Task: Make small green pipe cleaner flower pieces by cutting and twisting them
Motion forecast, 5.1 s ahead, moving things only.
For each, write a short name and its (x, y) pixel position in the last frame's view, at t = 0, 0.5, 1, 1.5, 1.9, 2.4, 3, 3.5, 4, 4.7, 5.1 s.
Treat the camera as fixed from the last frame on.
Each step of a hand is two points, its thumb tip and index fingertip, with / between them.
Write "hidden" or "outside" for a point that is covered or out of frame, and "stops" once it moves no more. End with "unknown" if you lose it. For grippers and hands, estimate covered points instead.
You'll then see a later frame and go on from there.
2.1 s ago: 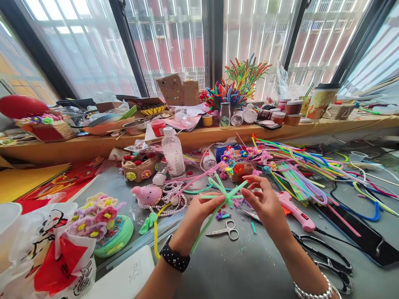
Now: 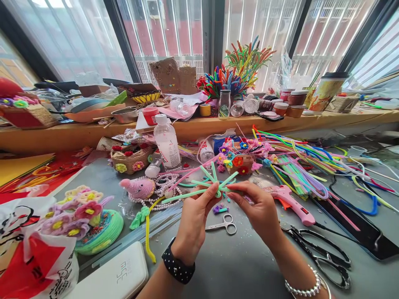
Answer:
light green pipe cleaner star: (219, 189) (217, 189) (223, 188) (223, 191) (223, 192) (221, 190) (227, 193) (227, 194) (223, 190) (225, 190) (226, 188)
left hand: (218, 187)/(218, 185) (218, 187)/(216, 185) (223, 188)/(223, 190) (228, 192)/(226, 211) (222, 189)/(219, 209) (220, 185)/(221, 206) (225, 190)/(227, 206) (229, 191)/(230, 209) (222, 188)/(226, 201) (226, 189)/(228, 190) (225, 189)/(225, 185)
right hand: (231, 195)/(226, 190) (224, 197)/(221, 197) (226, 195)/(224, 200) (230, 196)/(226, 200) (231, 203)/(229, 196) (238, 202)/(239, 190) (236, 194)/(236, 192) (241, 194)/(237, 202) (237, 189)/(235, 186) (239, 189)/(238, 186) (238, 188)/(239, 186)

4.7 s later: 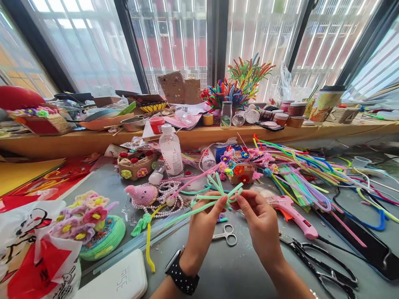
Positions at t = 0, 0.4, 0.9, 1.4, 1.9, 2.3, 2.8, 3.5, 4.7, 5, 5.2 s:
left hand: (226, 197)/(229, 198) (226, 197)/(226, 193) (225, 198)/(226, 195) (224, 197)/(224, 195) (225, 197)/(224, 196) (223, 197)/(227, 195) (222, 196)/(221, 192) (223, 197)/(219, 193) (224, 197)/(219, 198) (224, 197)/(217, 200) (225, 199)/(214, 194)
right hand: (239, 198)/(238, 195) (239, 196)/(240, 195) (236, 199)/(237, 193) (236, 200)/(235, 196) (234, 204)/(227, 199) (236, 203)/(228, 197) (233, 205)/(225, 201) (231, 207)/(223, 201) (234, 206)/(229, 201) (234, 207)/(230, 205) (233, 208)/(231, 210)

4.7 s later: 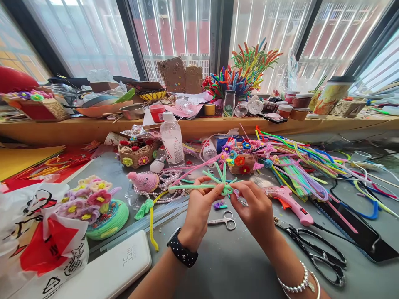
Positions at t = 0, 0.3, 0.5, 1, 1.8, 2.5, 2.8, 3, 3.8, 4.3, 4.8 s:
left hand: (225, 184)/(220, 186) (225, 185)/(219, 187) (227, 186)/(215, 182) (228, 194)/(223, 189) (225, 187)/(214, 181) (228, 193)/(220, 188) (222, 183)/(209, 180) (223, 183)/(211, 180) (223, 183)/(220, 189) (221, 181)/(218, 186) (223, 183)/(222, 187)
right hand: (235, 194)/(230, 189) (234, 194)/(230, 192) (233, 195)/(232, 197) (231, 194)/(238, 203) (232, 195)/(228, 196) (231, 197)/(237, 206) (234, 189)/(230, 196) (232, 189)/(230, 194) (227, 193)/(226, 197) (229, 189)/(225, 201) (231, 187)/(226, 198)

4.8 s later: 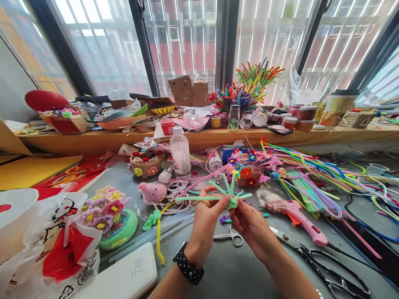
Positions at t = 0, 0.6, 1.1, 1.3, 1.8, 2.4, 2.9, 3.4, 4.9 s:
light green pipe cleaner star: (232, 200) (234, 201) (231, 200) (233, 205) (234, 204) (240, 208) (243, 216) (239, 206) (236, 202)
left hand: (230, 196)/(229, 199) (232, 196)/(229, 197) (235, 200)/(236, 202) (240, 206)/(238, 211) (241, 207)/(237, 207) (247, 213)/(242, 221) (248, 221)/(251, 226) (240, 208)/(234, 211) (236, 202)/(238, 203)
right hand: (237, 200)/(233, 211) (239, 199)/(239, 208) (242, 198)/(240, 199) (241, 200)/(239, 201) (241, 199)/(240, 205) (240, 201)/(246, 218) (242, 201)/(241, 218) (250, 196)/(245, 216) (246, 197)/(245, 197)

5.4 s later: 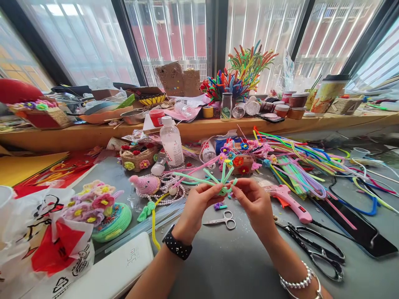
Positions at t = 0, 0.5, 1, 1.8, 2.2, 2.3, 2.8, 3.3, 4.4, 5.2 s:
left hand: (223, 185)/(226, 188) (223, 186)/(225, 189) (223, 186)/(225, 191) (225, 187)/(224, 192) (233, 195)/(230, 200) (234, 195)/(231, 200) (224, 187)/(221, 194) (226, 187)/(224, 192) (220, 186)/(219, 188) (222, 188)/(223, 191)
right hand: (233, 189)/(232, 185) (233, 190)/(235, 184) (233, 192)/(225, 188) (232, 195)/(224, 191) (233, 186)/(233, 193) (235, 184)/(234, 193) (233, 192)/(227, 189) (232, 193)/(229, 193) (229, 191)/(229, 191) (228, 195)/(224, 196)

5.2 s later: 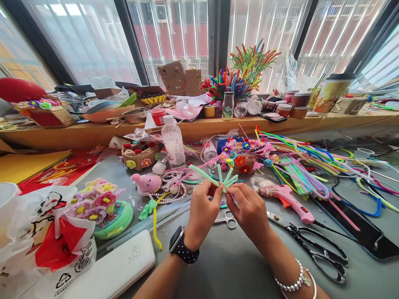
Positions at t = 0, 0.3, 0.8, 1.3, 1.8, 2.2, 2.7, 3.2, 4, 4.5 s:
left hand: (224, 187)/(224, 190) (223, 191)/(228, 191) (219, 183)/(219, 183) (226, 186)/(226, 189) (227, 186)/(226, 191) (226, 185)/(225, 190) (227, 186)/(224, 190) (225, 186)/(225, 192) (227, 189)/(223, 196) (233, 189)/(228, 192)
right hand: (230, 194)/(225, 195) (229, 193)/(231, 200) (229, 187)/(227, 194) (230, 188)/(227, 194) (229, 188)/(230, 196) (229, 189)/(227, 196) (231, 187)/(230, 199) (229, 189)/(227, 198) (230, 186)/(231, 194) (234, 185)/(235, 192)

